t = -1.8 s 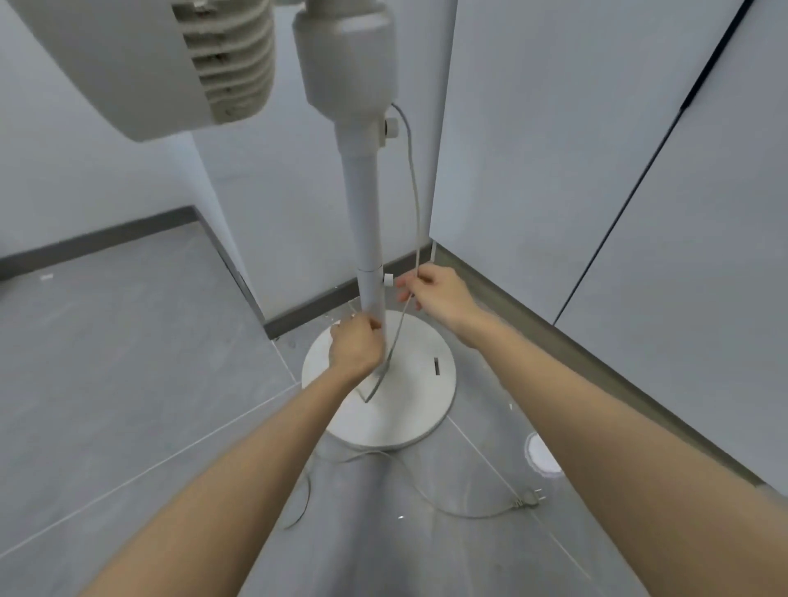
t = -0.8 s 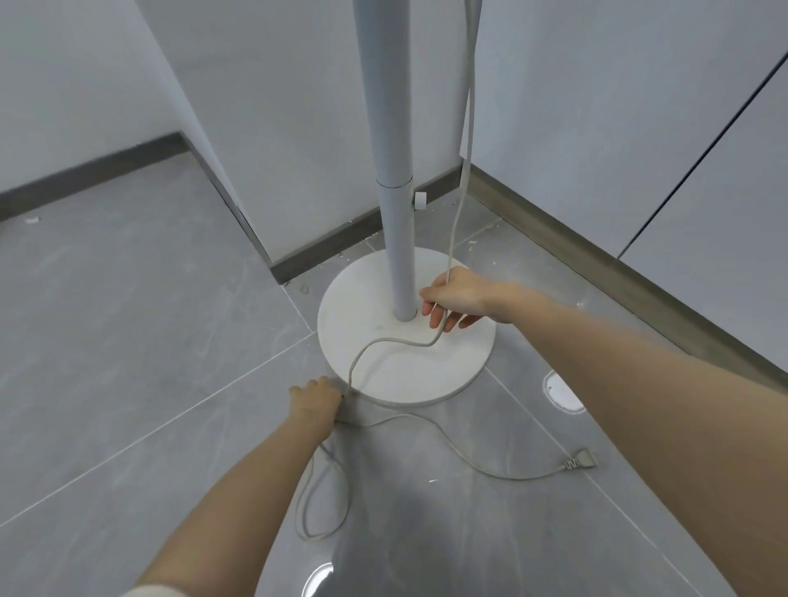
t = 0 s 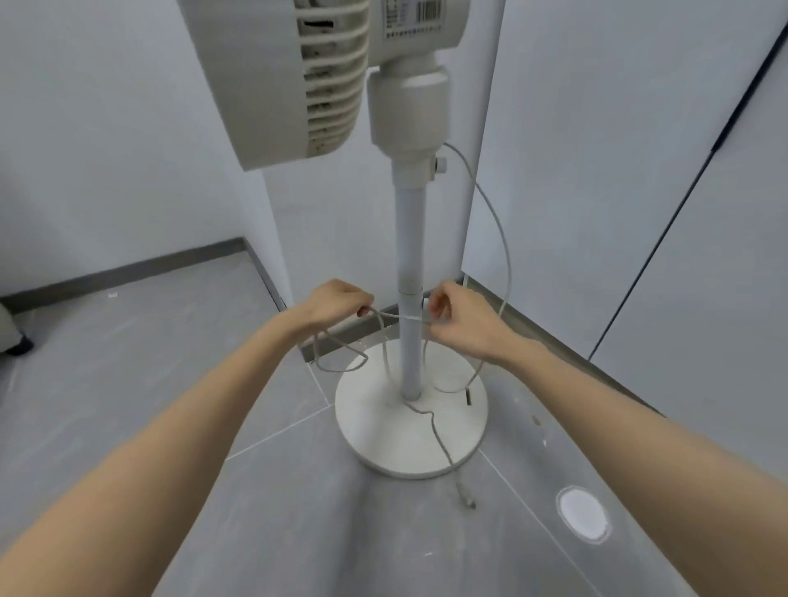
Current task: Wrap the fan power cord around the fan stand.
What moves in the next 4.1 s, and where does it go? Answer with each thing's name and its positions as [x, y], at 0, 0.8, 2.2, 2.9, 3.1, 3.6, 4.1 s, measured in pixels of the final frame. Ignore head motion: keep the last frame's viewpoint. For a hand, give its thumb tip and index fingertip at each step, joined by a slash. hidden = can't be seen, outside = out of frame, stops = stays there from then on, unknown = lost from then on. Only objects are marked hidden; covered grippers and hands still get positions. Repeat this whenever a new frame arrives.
white pedestal fan: [409, 111] [409, 111] [409, 111] [409, 111] [399, 96] outside hidden
white fan power cord: [396, 318] [397, 281] [419, 257] [417, 265] [411, 261] [299, 92] hidden
left hand: [373, 296]/[359, 315] [326, 231]/[336, 235] [433, 197]/[395, 190] [430, 202]/[428, 204] [421, 195]/[418, 200] outside unknown
right hand: [425, 322]/[433, 316] [406, 301]/[425, 290] [389, 281]/[408, 293] [395, 285]/[408, 287] [386, 289]/[397, 288] [264, 170]/[288, 160] unknown

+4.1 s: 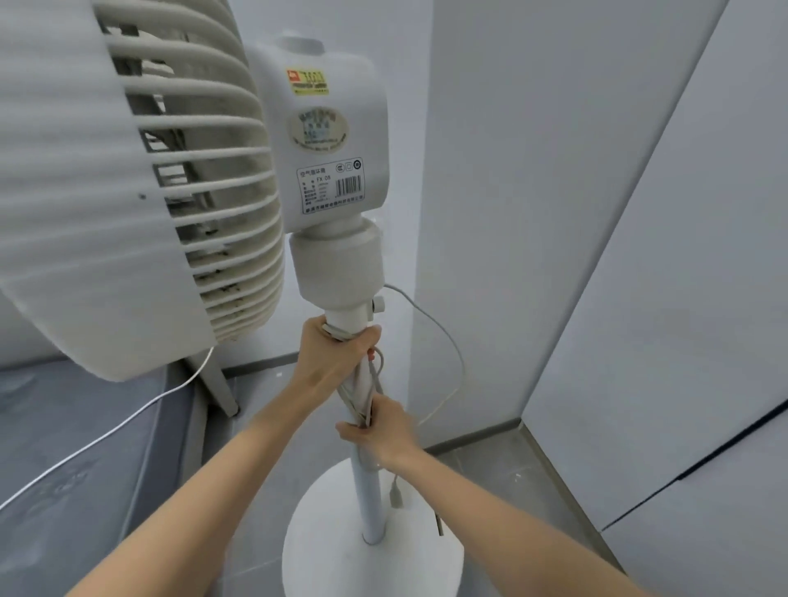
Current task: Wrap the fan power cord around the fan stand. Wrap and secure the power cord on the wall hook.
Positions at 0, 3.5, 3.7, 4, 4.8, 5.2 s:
white pedestal fan: [339, 261] [326, 282] [319, 287] [314, 294] [298, 288] [298, 288]
white fan power cord: [367, 388] [328, 322] [327, 326] [330, 324] [352, 289] [368, 238]
right hand: [336, 424]/[351, 417] [317, 330]/[321, 327] [321, 337]/[327, 334] [335, 333]/[335, 335] [357, 295]/[358, 300] [352, 235]/[345, 244]

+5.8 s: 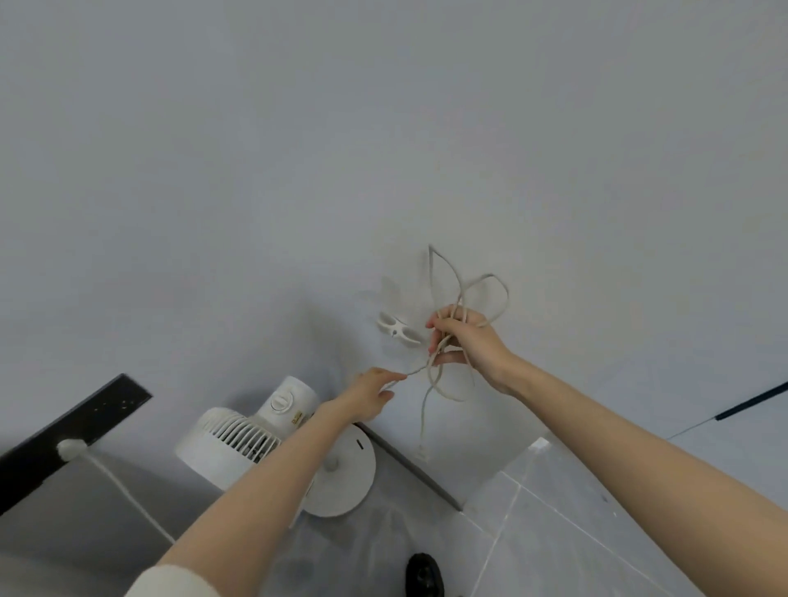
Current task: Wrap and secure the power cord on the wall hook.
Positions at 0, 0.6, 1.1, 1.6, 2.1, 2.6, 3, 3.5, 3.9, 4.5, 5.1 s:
white fan power cord: [456, 322] [435, 309] [409, 326] [402, 332] [401, 311] [419, 309] [431, 322] [440, 336] [432, 345] [429, 342] [414, 362]
left hand: [389, 391]/[401, 376] [375, 325]/[379, 329] [358, 303]/[363, 308] [360, 295]/[362, 298] [362, 292]/[368, 297] [378, 303]/[381, 302] [392, 315]/[380, 313] [390, 314]/[377, 321] [387, 319]/[380, 325] [393, 328]/[399, 332] [366, 335]/[368, 328]
right hand: [432, 321]/[430, 330] [417, 309]/[416, 309] [376, 345]/[373, 324] [408, 377]/[389, 366] [399, 333]/[396, 327] [452, 322]/[450, 325] [469, 337]/[465, 339] [484, 369]/[479, 358] [448, 367]/[451, 365] [454, 399]/[443, 366] [442, 412]/[430, 375]

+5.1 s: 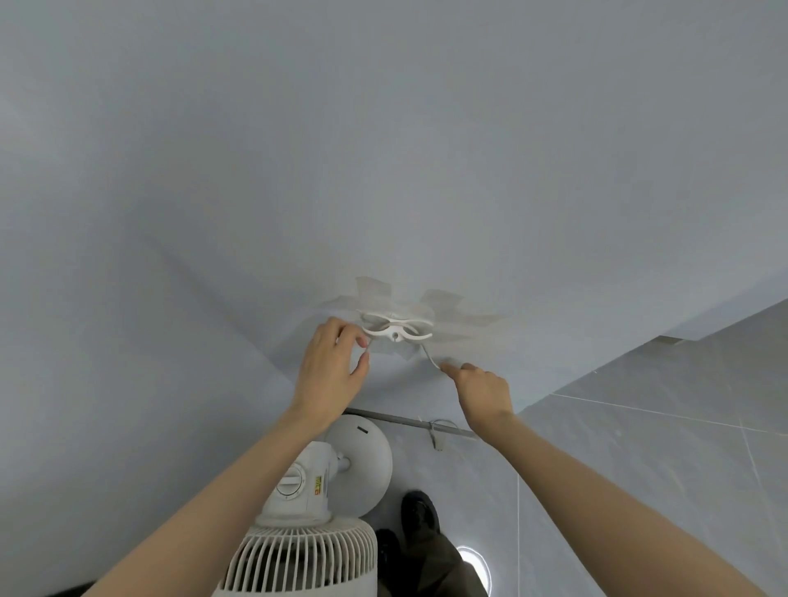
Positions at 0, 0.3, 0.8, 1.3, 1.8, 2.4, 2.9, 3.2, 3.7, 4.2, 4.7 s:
white fan power cord: [430, 357] [432, 366] [427, 373] [427, 369] [415, 403] [406, 389] [389, 364] [387, 354] [406, 335] [457, 331] [428, 345]
left hand: [363, 354]/[361, 345] [387, 365]/[387, 354] [429, 352]/[430, 360] [414, 341]/[423, 349] [389, 373]/[394, 385] [362, 364]/[361, 369] [349, 346]/[350, 341] [353, 333]/[354, 329] [359, 308]/[367, 304] [391, 336]/[403, 319] [390, 338]/[408, 330]
right hand: [481, 394]/[445, 358] [458, 386]/[449, 387] [437, 383]/[434, 381] [444, 378]/[442, 375] [438, 416]/[446, 413] [433, 411]/[435, 411] [415, 382]/[421, 387] [416, 368]/[422, 378] [444, 351]/[439, 344] [521, 341]/[513, 333] [432, 359]/[437, 345]

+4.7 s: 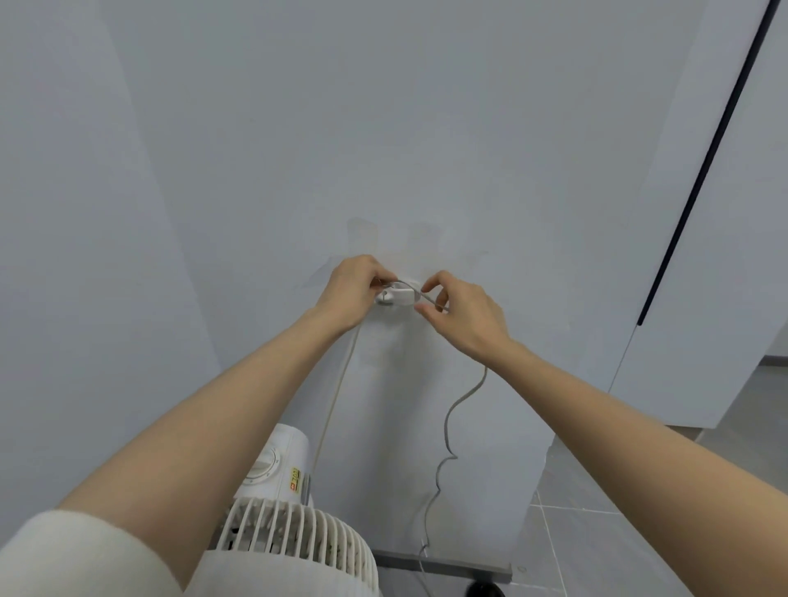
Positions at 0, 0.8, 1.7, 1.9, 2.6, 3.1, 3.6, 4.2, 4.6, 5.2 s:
white fan power cord: [416, 291] [408, 317] [409, 345] [420, 349] [390, 298] [377, 286] [376, 276] [426, 257] [434, 260] [426, 288]
left hand: [378, 288]/[395, 284] [380, 288]/[387, 283] [361, 359]/[400, 334] [375, 351]/[392, 330] [359, 308]/[364, 309] [350, 306]/[346, 297] [345, 283]/[349, 278] [377, 269]/[379, 269] [385, 288]/[389, 281] [383, 296]/[389, 298]
right hand: [421, 297]/[425, 290] [443, 353]/[418, 310] [450, 374]/[415, 350] [447, 354]/[448, 366] [417, 295]/[410, 297] [396, 287]/[394, 289] [408, 277]/[397, 278] [471, 251]/[458, 253] [481, 251]/[468, 251] [449, 277]/[445, 272]

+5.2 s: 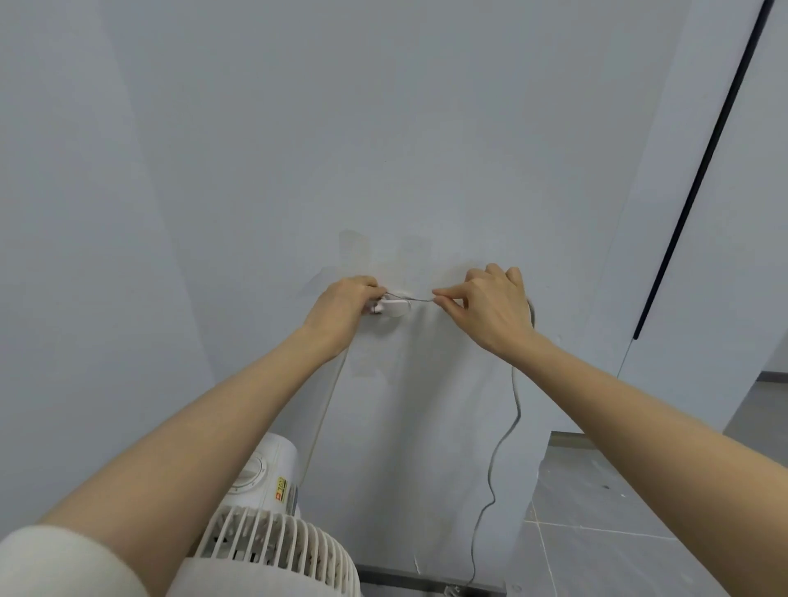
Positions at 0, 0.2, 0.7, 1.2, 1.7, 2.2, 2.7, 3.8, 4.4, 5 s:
white fan power cord: [416, 299] [412, 301] [408, 310] [395, 330] [412, 345] [398, 355] [389, 324] [359, 289] [373, 274] [413, 279]
left hand: [373, 307]/[379, 309] [384, 292]/[373, 303] [367, 306]/[378, 291] [367, 299]/[365, 289] [362, 338]/[405, 312] [384, 345]/[378, 336] [368, 322]/[375, 323] [341, 305]/[339, 299] [338, 292]/[343, 289] [363, 279]/[371, 279]
right hand: [438, 289]/[435, 284] [440, 303]/[427, 298] [424, 314]/[429, 320] [408, 335]/[398, 338] [424, 356]/[412, 365] [416, 356]/[423, 366] [409, 323]/[428, 343] [385, 291]/[372, 290] [402, 277]/[387, 273] [455, 276]/[445, 275]

